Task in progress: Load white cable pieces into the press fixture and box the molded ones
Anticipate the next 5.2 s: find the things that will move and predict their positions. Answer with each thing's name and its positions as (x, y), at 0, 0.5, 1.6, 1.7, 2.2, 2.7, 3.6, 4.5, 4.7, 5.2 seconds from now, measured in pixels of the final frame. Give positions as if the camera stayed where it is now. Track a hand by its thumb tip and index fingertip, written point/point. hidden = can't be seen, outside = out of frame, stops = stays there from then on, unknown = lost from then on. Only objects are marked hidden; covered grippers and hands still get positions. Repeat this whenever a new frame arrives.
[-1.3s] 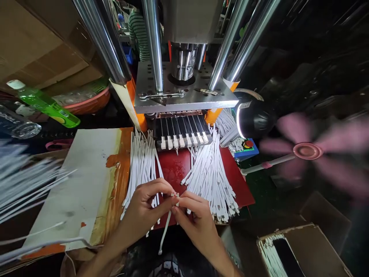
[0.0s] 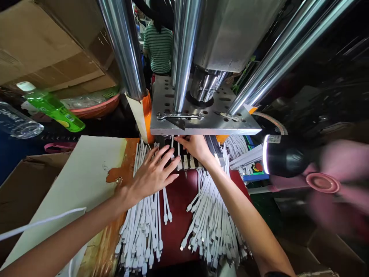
pair of white cables: hidden hidden hidden hidden (169, 251) (189, 246) (182, 250) (189, 145) stops
left hand: (176, 172)/(180, 159) (179, 148)/(176, 137) (144, 194)/(136, 202) (144, 195)/(138, 202) (172, 243)/(174, 250) (183, 240)/(185, 231) (183, 212)/(181, 218) (181, 168)/(189, 159) (186, 170)/(191, 158) (190, 150)/(188, 139)
right hand: (176, 134)/(181, 139) (182, 139)/(175, 136) (215, 232)/(219, 247) (206, 245)/(213, 264) outside (179, 243)/(179, 254) (174, 243)/(176, 260) (189, 128)/(193, 143) (186, 134)/(192, 141) (194, 140)/(188, 137)

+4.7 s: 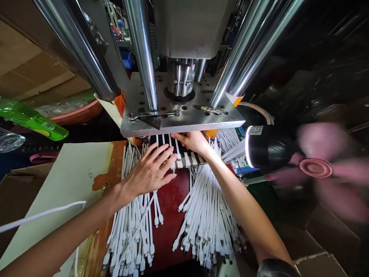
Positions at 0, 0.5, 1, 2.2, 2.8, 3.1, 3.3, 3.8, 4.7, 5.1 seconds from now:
pair of white cables: hidden hidden hidden (173, 269) (185, 262) (185, 266) (180, 265) (175, 217) (189, 142) (189, 141)
left hand: (173, 170)/(177, 157) (175, 149)/(174, 137) (158, 171)/(156, 172) (174, 266)/(168, 270) (184, 240)/(189, 249) (182, 243)/(187, 253) (181, 243)/(180, 251) (174, 160)/(171, 167) (184, 162)/(189, 154) (189, 169)/(190, 153)
right hand: (170, 132)/(177, 139) (180, 138)/(175, 135) (187, 159)/(188, 159) outside (179, 252)/(172, 270) (175, 251)/(171, 255) (172, 251)/(168, 257) (171, 254)/(175, 265) (187, 140)/(186, 140) (188, 140)/(186, 138)

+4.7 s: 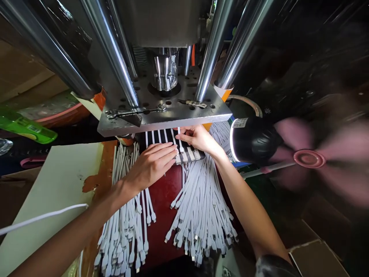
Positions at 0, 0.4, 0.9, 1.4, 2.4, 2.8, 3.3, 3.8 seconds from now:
pair of white cables: hidden hidden hidden hidden hidden (174, 231) (164, 224) (167, 237)
left hand: (173, 159)/(178, 151) (179, 166)/(179, 149) (182, 149)/(178, 135) unknown
right hand: (175, 136)/(176, 136) (177, 137)/(175, 135) (184, 138)/(177, 131) (181, 122)/(174, 122) (194, 223)/(198, 230) (170, 267)/(169, 261) (156, 259)/(151, 267) (165, 249)/(161, 262)

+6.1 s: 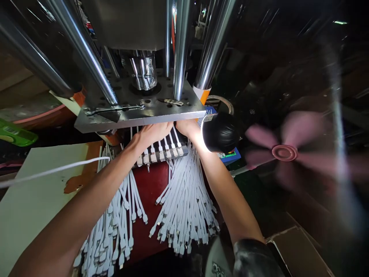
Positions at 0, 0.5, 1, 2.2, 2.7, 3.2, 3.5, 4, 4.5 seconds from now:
black smartphone: outside outside outside outside (281, 267) outside outside outside outside

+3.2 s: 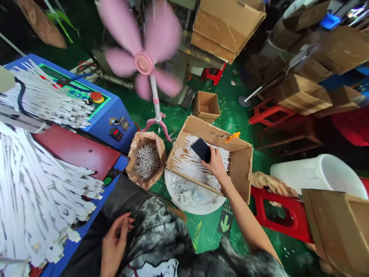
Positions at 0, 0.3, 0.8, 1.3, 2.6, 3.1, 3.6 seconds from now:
black smartphone: (202, 150) (195, 165) (186, 180) (180, 171) (186, 161) stops
left hand: (127, 220)/(129, 215) (127, 219)/(127, 214) (123, 223)/(120, 219) (121, 225)/(119, 221) (112, 257)/(118, 255) outside outside
right hand: (203, 160)/(208, 146) (198, 177)/(204, 156) (189, 193)/(193, 167) (184, 184)/(188, 160) (134, 197)/(127, 191) (44, 156)/(49, 150) (39, 154)/(58, 151)

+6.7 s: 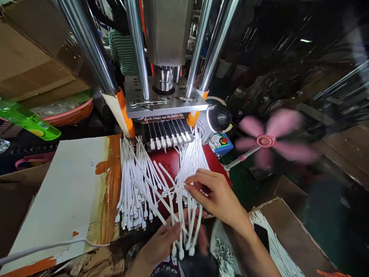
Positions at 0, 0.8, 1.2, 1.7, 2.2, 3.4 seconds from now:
bunch of molded white cables: (180, 215) (157, 223) (89, 195) stops
white cable: hidden hidden hidden hidden (152, 195) (163, 188)
white cable: hidden hidden hidden hidden (178, 175) (174, 187)
right hand: (187, 184)/(185, 186) (172, 206)/(155, 207) (87, 168)/(92, 168) (159, 185)/(159, 190) (179, 173)/(182, 179) (169, 184)/(162, 191)

